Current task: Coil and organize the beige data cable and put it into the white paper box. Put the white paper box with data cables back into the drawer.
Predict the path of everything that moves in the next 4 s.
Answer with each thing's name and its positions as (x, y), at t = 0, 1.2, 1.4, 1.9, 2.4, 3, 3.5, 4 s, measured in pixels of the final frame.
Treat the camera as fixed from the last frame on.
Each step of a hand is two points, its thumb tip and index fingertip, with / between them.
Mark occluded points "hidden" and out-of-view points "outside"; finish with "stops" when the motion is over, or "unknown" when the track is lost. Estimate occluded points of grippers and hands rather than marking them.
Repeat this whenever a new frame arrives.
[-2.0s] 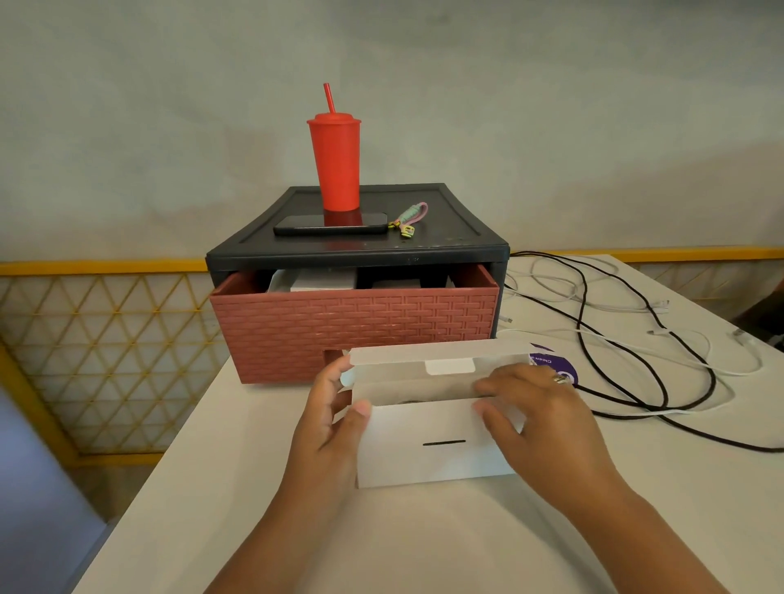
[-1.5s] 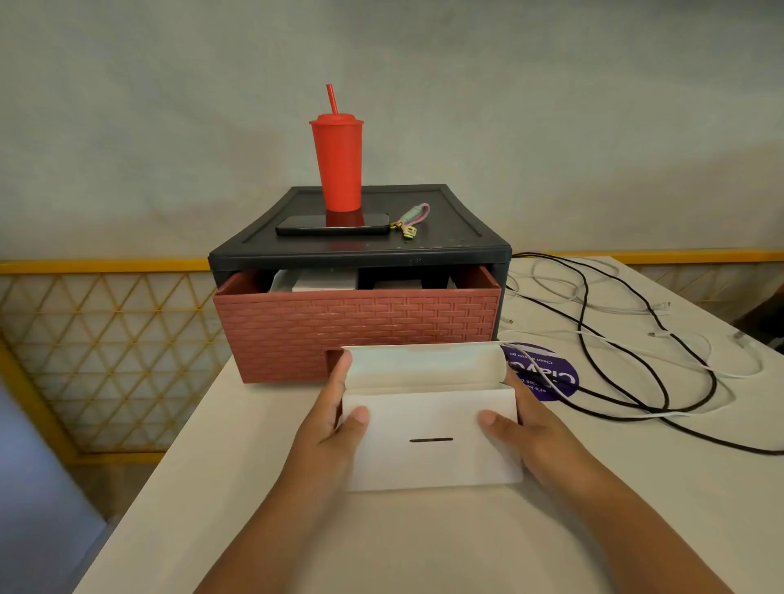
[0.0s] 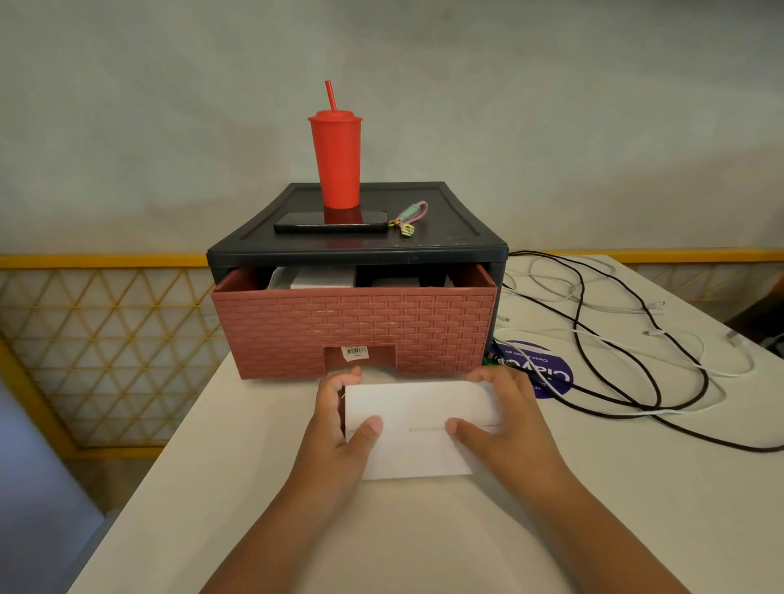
white paper box: (419, 429) (440, 502) (454, 522) (567, 476) (598, 469) stops
red-brown plastic drawer: (358, 323) (358, 323) (358, 323) (358, 323) (358, 323) (358, 319) (357, 328) (355, 362)
left hand: (375, 416)/(368, 381) (507, 518)/(384, 427) (484, 534)/(423, 452) (605, 563)/(608, 505) (647, 547)/(665, 514) (359, 315)/(366, 338) (339, 319)/(357, 337) (326, 368)/(347, 372)
right hand: (446, 425)/(461, 385) outside/(478, 571) outside/(463, 536) (599, 509)/(596, 445) (652, 483)/(637, 429) (506, 256)/(520, 225) (484, 250)/(478, 230) (485, 249)/(481, 230)

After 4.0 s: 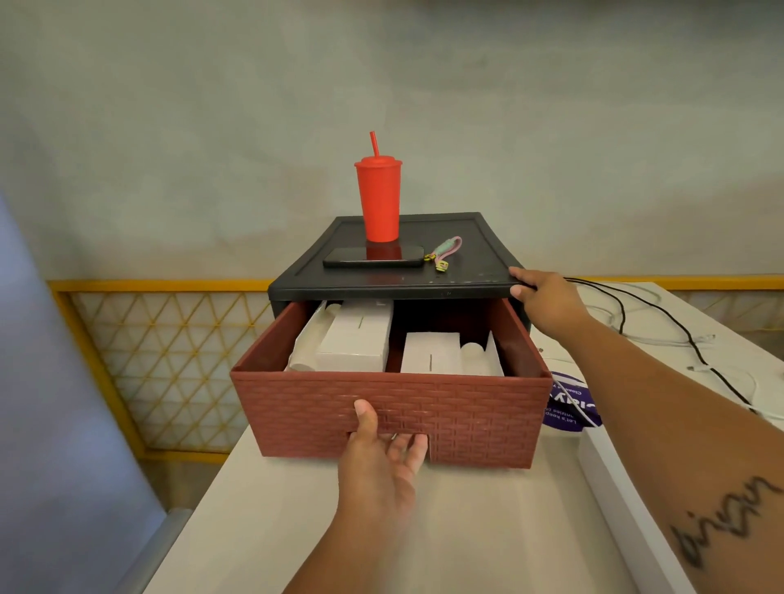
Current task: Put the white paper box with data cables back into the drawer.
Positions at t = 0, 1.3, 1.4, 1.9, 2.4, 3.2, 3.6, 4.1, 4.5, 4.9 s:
white paper box: (627, 514) (642, 525) (637, 534) (643, 585) (651, 583) (507, 385) (424, 350) (445, 340) (457, 334) (470, 340)
red-brown plastic drawer: (391, 392) (382, 435) stops
left hand: (365, 396)/(383, 399) (582, 561)/(565, 552) outside/(587, 546) outside/(649, 561) outside/(629, 529) (508, 379)/(509, 362) (416, 337)/(414, 336) (440, 319)/(435, 317) (472, 339)/(441, 315) (464, 350)/(461, 320)
right hand: (515, 286)/(511, 267) (638, 478)/(637, 444) (633, 485)/(642, 447) (660, 556)/(656, 497) (687, 577)/(687, 508) (591, 363)/(575, 344) (555, 302)/(548, 288) (517, 287)/(506, 270) stops

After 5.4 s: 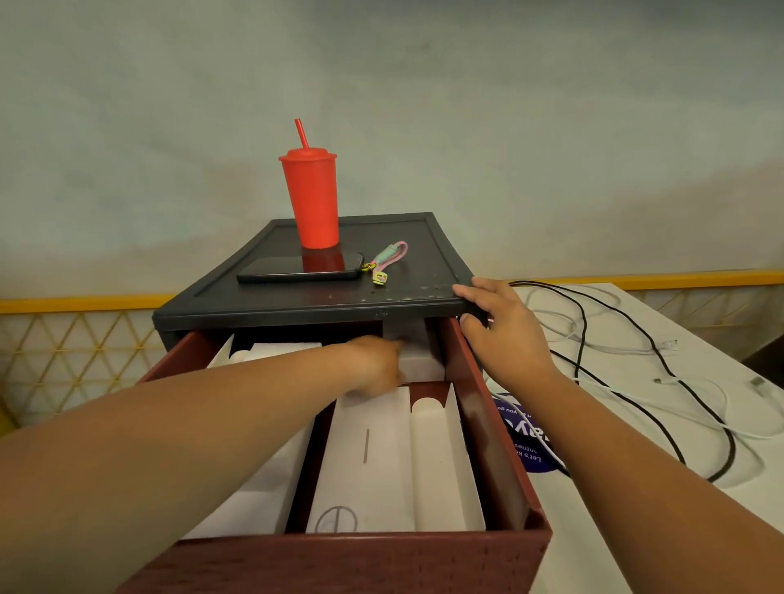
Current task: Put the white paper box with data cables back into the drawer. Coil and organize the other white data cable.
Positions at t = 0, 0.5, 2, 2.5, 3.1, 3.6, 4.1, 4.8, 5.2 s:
red-brown plastic drawer: (331, 512) (308, 512) (326, 377) (327, 373) (325, 373) (323, 381) stops
white data cable with red-marked plugs: hidden hidden hidden (497, 363) (511, 325) (609, 321) outside outside outside
left hand: (403, 370)/(409, 336) outside/(291, 554) (313, 346)/(315, 329) (327, 333)/(323, 338) (324, 335)/(320, 330) (396, 355)/(413, 357) outside outside (386, 526)/(436, 572)
right hand: (465, 309)/(454, 277) (453, 305)/(453, 283) (525, 424)/(529, 412) (506, 373)/(507, 360) (530, 305)/(519, 315) (755, 26)/(736, 8) (681, 289)/(657, 298) (622, 551)/(604, 525) (518, 524)/(486, 551)

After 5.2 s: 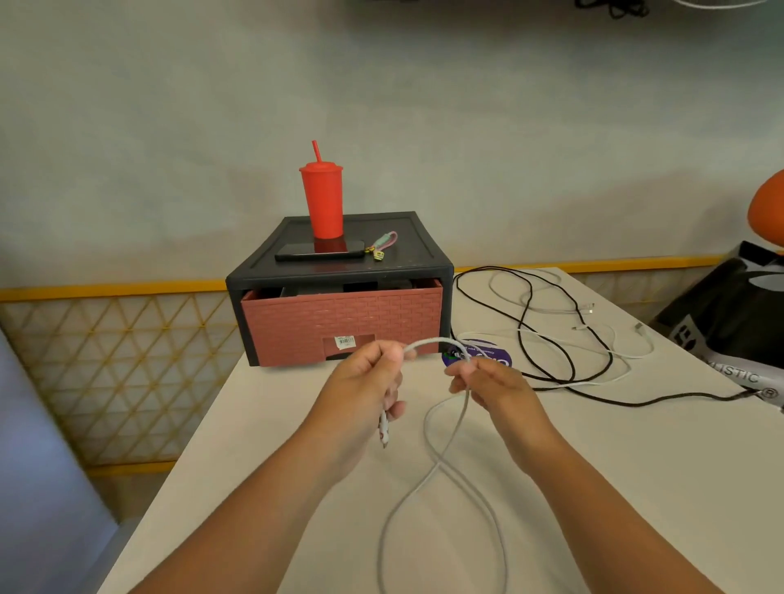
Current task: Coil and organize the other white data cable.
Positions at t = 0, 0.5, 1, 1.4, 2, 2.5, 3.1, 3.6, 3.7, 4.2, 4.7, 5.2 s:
white data cable with red-marked plugs: (441, 453) (406, 382) (399, 366) (400, 346) (351, 329) (373, 316) (437, 307) (442, 312) (441, 318) (405, 320) (348, 296) (346, 292)
left hand: (397, 344)/(419, 358) (320, 266)/(338, 247) (386, 336)/(407, 345) (396, 329)/(406, 357) (324, 293)/(342, 274) (386, 311)/(402, 291) (377, 302)/(386, 333) (381, 314)/(395, 348) (378, 319)/(392, 351) (381, 328)/(396, 366) (298, 288)/(338, 274) (307, 284)/(344, 271)
right hand: (460, 364)/(444, 375) (391, 374)/(380, 363) (392, 367)/(390, 372) (405, 331)/(423, 350) (364, 350)/(380, 371) (373, 380)/(368, 380) (443, 276)/(403, 288) (430, 286)/(420, 296) (434, 284)/(423, 295) (497, 266)/(492, 264) (473, 260)/(473, 270) (478, 256)/(473, 267)

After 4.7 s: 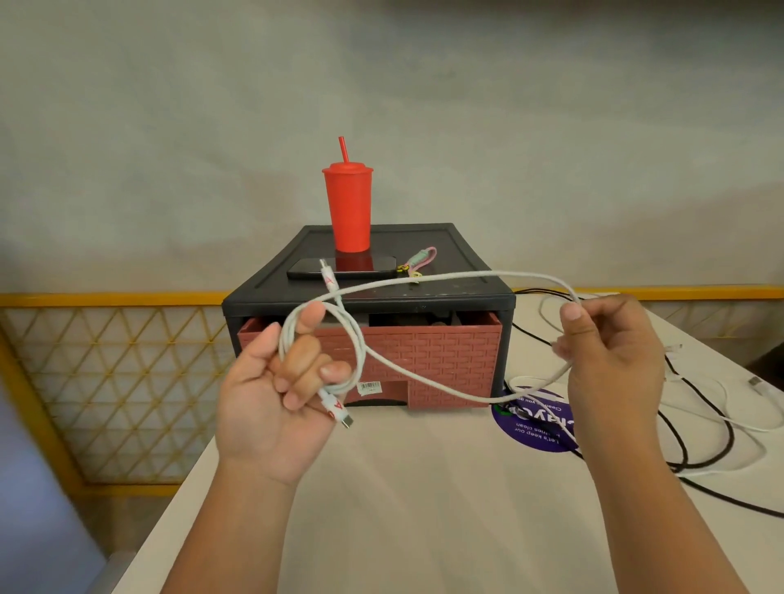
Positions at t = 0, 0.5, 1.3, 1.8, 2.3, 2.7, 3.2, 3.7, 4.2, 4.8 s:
white data cable with red-marked plugs: (380, 343) (378, 338) (270, 345) (302, 354) (285, 349) (305, 328) (421, 374) (434, 384) (454, 370) (470, 361)
left hand: (309, 327)/(366, 310) (322, 323)/(376, 307) (205, 307)/(237, 284) (308, 318)/(332, 304) (234, 314)/(255, 290) (332, 324)/(313, 275) (416, 360)/(412, 412) (410, 338)/(447, 368) (428, 346)/(467, 360) (454, 397)/(468, 389)
right hand: (568, 297)/(573, 313) (582, 293)/(576, 311) (419, 436)/(435, 450) (405, 484)/(424, 497) (423, 445)/(443, 471) (417, 440)/(437, 473) (450, 336)/(443, 369) (454, 322)/(434, 337) (494, 309)/(461, 327) (511, 301)/(482, 319)

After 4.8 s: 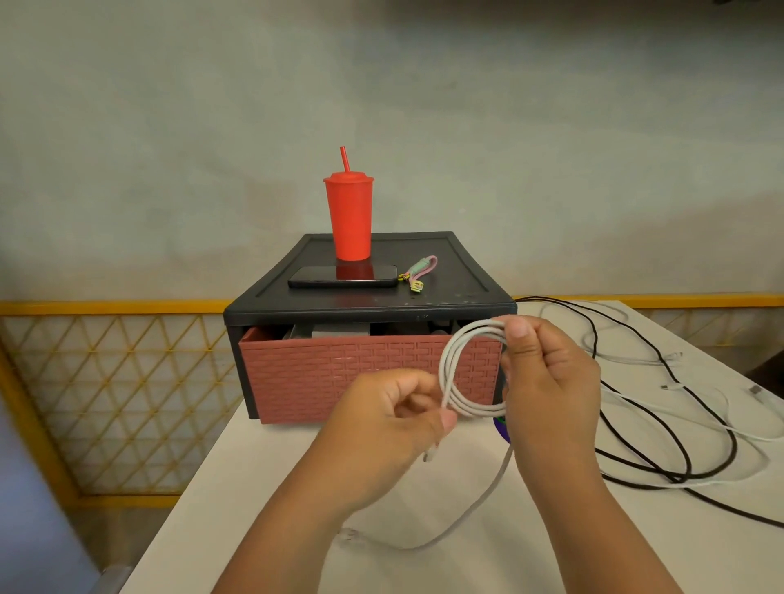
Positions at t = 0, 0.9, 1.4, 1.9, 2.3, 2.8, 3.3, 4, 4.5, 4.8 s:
white data cable with red-marked plugs: (473, 371) (471, 366) (454, 391) (334, 329) (365, 353) (426, 368) (432, 379) (427, 367) (392, 354) (377, 354)
left hand: (457, 407)/(471, 399) (475, 376)/(496, 355) (425, 342)/(447, 371) (286, 307)/(350, 283) (386, 366)/(399, 366) (409, 376)/(445, 380) (378, 339)/(403, 393) (381, 317)/(418, 370) (351, 319)/(392, 372) (327, 319)/(369, 360)
right hand: (514, 310)/(484, 329) (511, 308)/(481, 324) (459, 313)/(463, 352) (398, 398)/(374, 404) (381, 465)/(347, 447) (455, 398)/(417, 390) (481, 338)/(474, 350) (412, 384)/(414, 355) (381, 394)/(380, 366) (406, 429)/(384, 340)

